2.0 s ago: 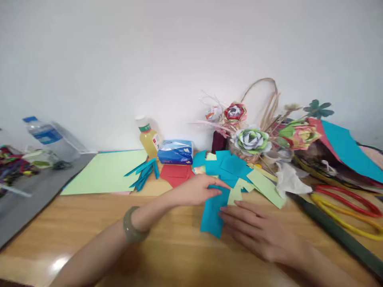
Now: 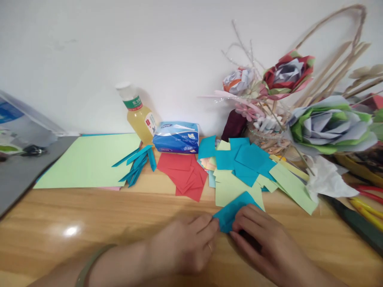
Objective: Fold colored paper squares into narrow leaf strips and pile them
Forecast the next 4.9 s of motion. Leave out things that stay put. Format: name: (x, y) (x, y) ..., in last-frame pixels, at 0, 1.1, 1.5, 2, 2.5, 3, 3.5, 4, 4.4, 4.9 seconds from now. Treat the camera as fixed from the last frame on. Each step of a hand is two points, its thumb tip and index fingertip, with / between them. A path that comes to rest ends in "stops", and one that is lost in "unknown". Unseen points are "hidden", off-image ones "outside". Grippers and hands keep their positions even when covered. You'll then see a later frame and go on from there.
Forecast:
teal paper rectangle: (235, 211) (232, 209) (232, 209) (234, 212) (228, 236) (237, 259) (240, 261) (238, 250) stops
light green paper rectangle: (233, 191) (233, 191) (233, 191) (233, 191) (239, 209) (247, 236) (256, 257) outside outside (289, 284)
left hand: (214, 244)/(216, 235) (219, 250)/(227, 230) (220, 247)/(226, 230) (217, 239)/(222, 229) (212, 225)/(214, 217) (221, 234)/(215, 226) (216, 238)/(215, 237) (218, 235)/(216, 229) (218, 230)/(217, 225) (217, 225)/(216, 221)
right hand: (234, 232)/(236, 241) (233, 223)/(240, 234) (233, 223)/(239, 233) (247, 227)/(236, 229) unknown

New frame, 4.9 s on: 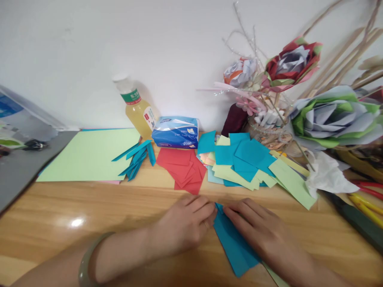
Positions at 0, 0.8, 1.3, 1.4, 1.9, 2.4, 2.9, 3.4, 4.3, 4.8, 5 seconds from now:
teal paper rectangle: (234, 242) (234, 242) (233, 243) (235, 244) (235, 242) (221, 215) (222, 215) (229, 208) stops
left hand: (214, 218)/(214, 214) (216, 221)/(217, 217) (211, 222)/(217, 215) (214, 222)/(218, 214) (212, 227)/(219, 213) (206, 213)/(214, 204) (214, 231)/(218, 231) (216, 222)/(215, 219) (210, 240)/(210, 234) (212, 235)/(222, 225) (212, 236)/(222, 225)
right hand: (240, 218)/(224, 212) (240, 220)/(224, 213) (232, 214)/(216, 203) (236, 216)/(218, 204) (249, 218)/(234, 217) (238, 233)/(229, 227) (238, 237)/(225, 228) (239, 228)/(234, 229) (233, 222)/(234, 230) (232, 222)/(235, 232) (231, 222)/(236, 233)

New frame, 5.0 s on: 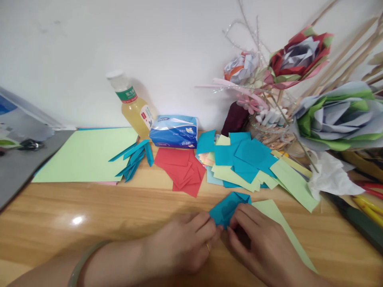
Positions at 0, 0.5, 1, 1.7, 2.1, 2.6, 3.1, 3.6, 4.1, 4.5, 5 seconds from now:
teal paper rectangle: (228, 210) (228, 208) (228, 209) (228, 209) (228, 208) (231, 213) (224, 225) (226, 247) (225, 253) stops
left hand: (211, 239)/(221, 228) (212, 238)/(216, 231) (213, 237)/(218, 229) (212, 236)/(218, 229) (212, 236)/(216, 229) (212, 231)/(211, 227) (211, 230)/(211, 227) (214, 226)/(210, 219) (215, 227)/(213, 223) (211, 225)/(211, 222) (213, 227)/(208, 226)
right hand: (231, 225)/(235, 237) (231, 225)/(235, 236) (233, 224)/(237, 236) (236, 226)/(238, 234) (230, 223)/(237, 231) (241, 236)/(228, 230) (236, 244)/(221, 240) (231, 226)/(224, 211) (233, 226)/(220, 218) (236, 230)/(221, 221) (236, 238)/(219, 225)

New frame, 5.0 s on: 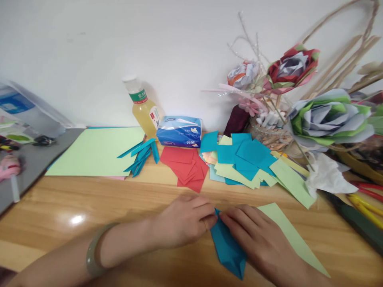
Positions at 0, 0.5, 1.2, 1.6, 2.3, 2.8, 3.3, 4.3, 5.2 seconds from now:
teal paper rectangle: (227, 245) (228, 245) (226, 244) (229, 244) (226, 207) (224, 210) stops
left hand: (216, 220)/(211, 219) (212, 222)/(209, 223) (211, 228)/(212, 223) (212, 230)/(216, 223) (213, 220)/(214, 207) (210, 216)/(211, 214) (208, 210)/(209, 207) (213, 220)/(211, 214) (210, 211)/(208, 215)
right hand: (237, 227)/(221, 218) (239, 229)/(221, 218) (232, 226)/(215, 213) (244, 229)/(220, 217) (247, 227)/(237, 213) (244, 222)/(238, 223) (240, 210)/(232, 204) (242, 222)/(238, 221) (241, 215)/(241, 220)

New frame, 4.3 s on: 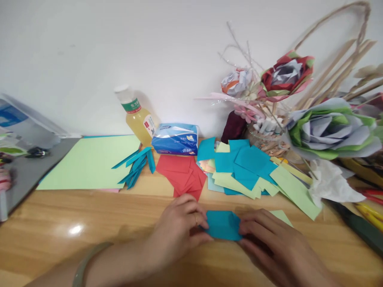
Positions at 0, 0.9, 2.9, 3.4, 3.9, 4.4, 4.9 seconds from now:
teal paper rectangle: (223, 225) (221, 222) (223, 224) (222, 224) (229, 233) (223, 229) (222, 228)
left hand: (212, 236)/(209, 230) (208, 225)/(206, 231) (210, 245)/(213, 236) (203, 245)/(208, 235) (225, 247)/(224, 228) (212, 236)/(216, 232) (211, 241)/(213, 236)
right hand: (242, 238)/(239, 237) (241, 230)/(241, 235) unknown

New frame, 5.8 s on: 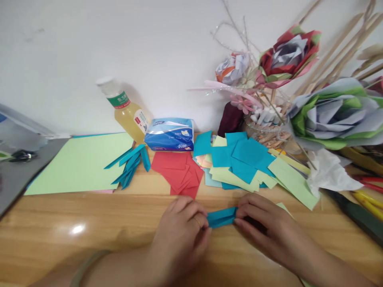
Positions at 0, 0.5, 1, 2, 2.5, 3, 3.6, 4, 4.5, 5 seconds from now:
left hand: (207, 222)/(209, 230) (205, 219)/(206, 227) (201, 220)/(201, 227) (208, 243)/(217, 226) (208, 245)/(214, 227) (206, 245)/(211, 227) (211, 250)/(217, 227) (211, 252)/(217, 227) (210, 251)/(218, 235) (211, 229)/(220, 214)
right hand: (239, 217)/(238, 225) (237, 213)/(239, 223) (236, 213)/(238, 221) (237, 216)/(226, 213) (237, 214)/(231, 219) (247, 234)/(218, 214) (244, 231)/(218, 214) (264, 239)/(233, 218) (243, 258)/(224, 232) (252, 250)/(224, 230)

